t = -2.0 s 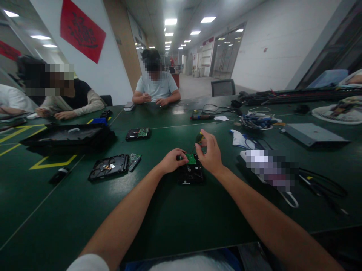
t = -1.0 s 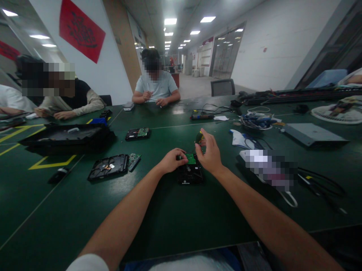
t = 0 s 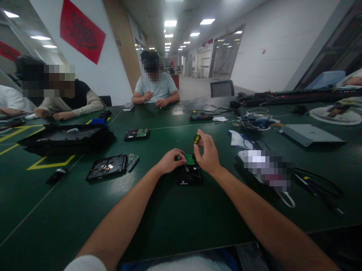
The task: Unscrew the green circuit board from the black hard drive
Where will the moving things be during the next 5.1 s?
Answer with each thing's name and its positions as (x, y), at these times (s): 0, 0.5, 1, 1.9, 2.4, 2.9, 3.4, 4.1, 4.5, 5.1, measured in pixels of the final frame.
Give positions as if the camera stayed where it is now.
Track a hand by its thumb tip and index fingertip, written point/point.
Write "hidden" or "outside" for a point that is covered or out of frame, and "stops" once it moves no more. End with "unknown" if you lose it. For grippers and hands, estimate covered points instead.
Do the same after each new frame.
yellow and black screwdriver: (196, 141) (196, 140) (196, 141) (197, 141) (197, 140) (210, 141) (211, 155) (206, 152) (206, 150) (210, 151)
black hard drive with green circuit board: (189, 170) (189, 170) (189, 170) (189, 170) (189, 170) (189, 170) (189, 170) (186, 168) (175, 166) (180, 167)
left hand: (186, 161)/(185, 162) (186, 162)/(185, 162) (186, 162)/(185, 162) (186, 162)/(185, 161) (185, 162)/(185, 160) (186, 161)/(185, 160) (186, 152)/(176, 148) (195, 178)/(182, 155) (180, 176)/(171, 158) (179, 180)/(179, 157)
right hand: (196, 145)/(197, 131) (196, 145)/(198, 130) (195, 145)/(198, 131) (196, 144)/(199, 130) (196, 145)/(199, 130) (207, 141)/(207, 130) (202, 155)/(202, 156) (202, 152)/(201, 151) (203, 151)/(202, 151) (207, 152)/(206, 152)

